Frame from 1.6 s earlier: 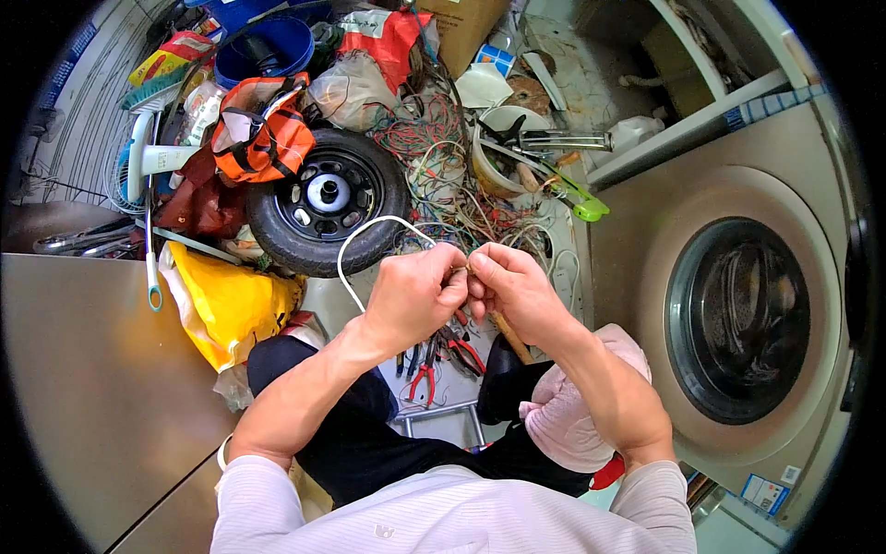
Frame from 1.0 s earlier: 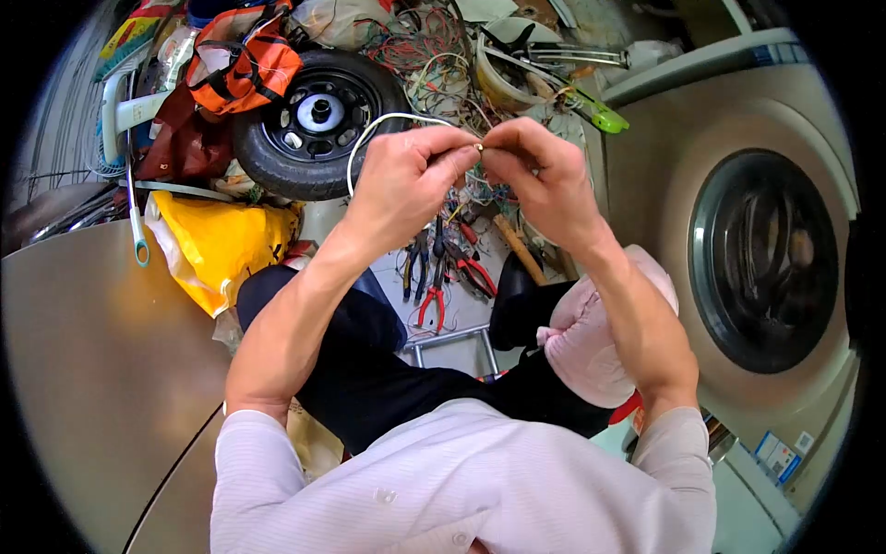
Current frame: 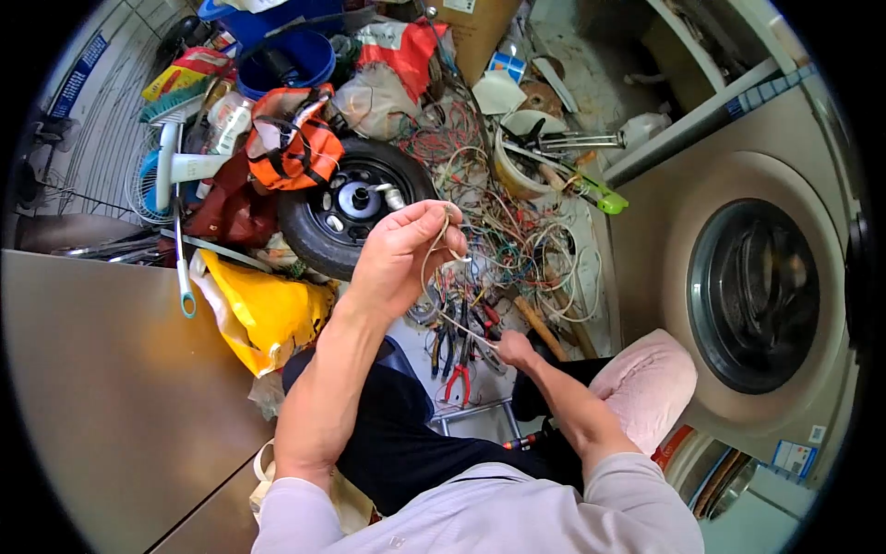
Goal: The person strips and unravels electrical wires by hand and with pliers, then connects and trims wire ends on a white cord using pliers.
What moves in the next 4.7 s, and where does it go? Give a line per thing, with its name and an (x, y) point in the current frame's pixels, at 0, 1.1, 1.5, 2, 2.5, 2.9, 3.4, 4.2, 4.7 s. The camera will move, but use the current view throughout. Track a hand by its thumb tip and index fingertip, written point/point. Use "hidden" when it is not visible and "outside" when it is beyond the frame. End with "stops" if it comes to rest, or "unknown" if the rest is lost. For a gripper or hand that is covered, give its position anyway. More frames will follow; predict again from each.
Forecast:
white electrical cord: (438, 235) (425, 212) (442, 212) (443, 216) (436, 216) (443, 209) (465, 318) (489, 244) (481, 247)
large red-and-black pliers: (489, 334) (556, 303) (597, 289) (604, 295) (623, 317) (600, 317) (595, 294) stops
left hand: (436, 206)/(456, 217) (455, 226)/(466, 221) (473, 238)/(481, 231) (477, 248)/(488, 241) (479, 263)/(483, 261) (489, 272)/(487, 269) (489, 263)/(484, 281) (490, 260)/(490, 244) (492, 246)/(491, 252)
right hand: (494, 344)/(504, 343) (520, 319)/(503, 316) (533, 324)/(518, 320) (532, 332)/(527, 334) (537, 343)/(532, 354) (543, 342)/(543, 333) (572, 291)/(573, 279) (562, 309)/(556, 286) (567, 305)/(561, 282)

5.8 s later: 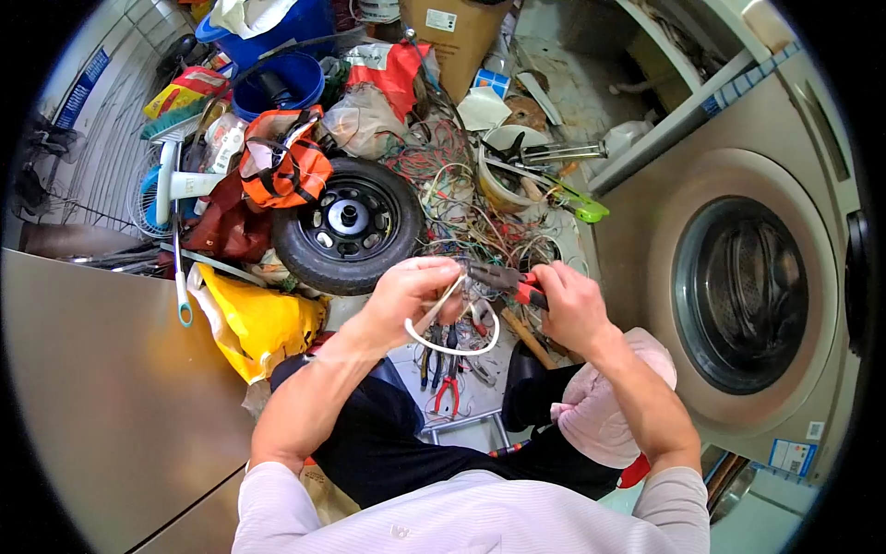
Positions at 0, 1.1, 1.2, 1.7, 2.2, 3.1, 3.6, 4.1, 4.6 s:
white electrical cord: (432, 337) (403, 347) (392, 332) (449, 235) (462, 262) (476, 321) (473, 318) (424, 299) (451, 309)
large red-and-black pliers: (523, 287) (516, 307) (516, 318) (539, 268) (525, 279) (523, 277) (522, 280) (537, 303) (547, 259)
left hand: (454, 265)/(455, 289) (453, 317)/(445, 325) (449, 330)/(450, 346) (448, 360)/(444, 353) (462, 253)/(466, 240) (460, 267)/(463, 251) (456, 272)/(458, 260) (474, 334)/(478, 358) (459, 270)/(459, 255)
right hand: (536, 298)/(536, 280) (539, 307)/(532, 291) (534, 310)/(527, 293) (564, 282)/(559, 266) (535, 303)/(533, 286) (551, 288)/(546, 276) (548, 289)/(547, 280) (546, 292)/(540, 267) (521, 277)/(523, 282)

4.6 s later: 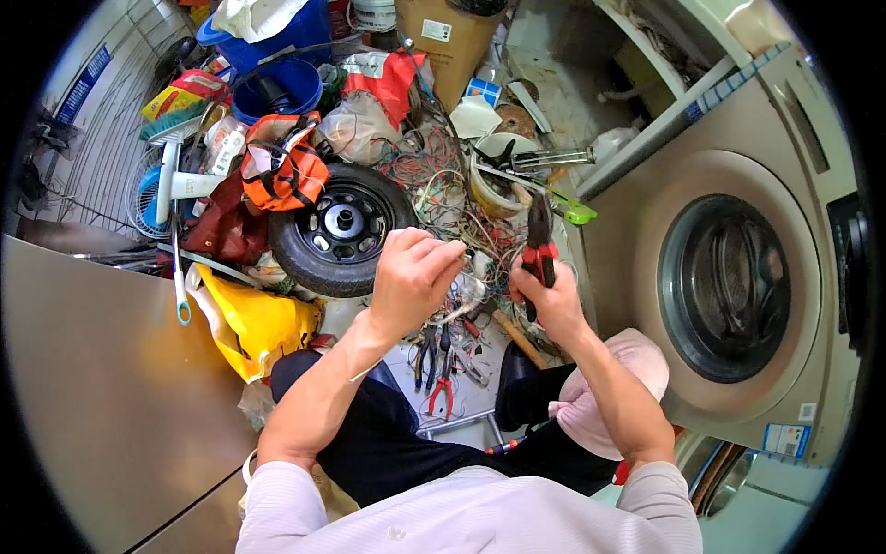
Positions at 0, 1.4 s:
large red-and-black pliers: (539, 255) (512, 247)
left hand: (457, 265)/(457, 250) (482, 276)/(482, 267)
right hand: (515, 272)/(517, 277) (495, 273)/(497, 272)

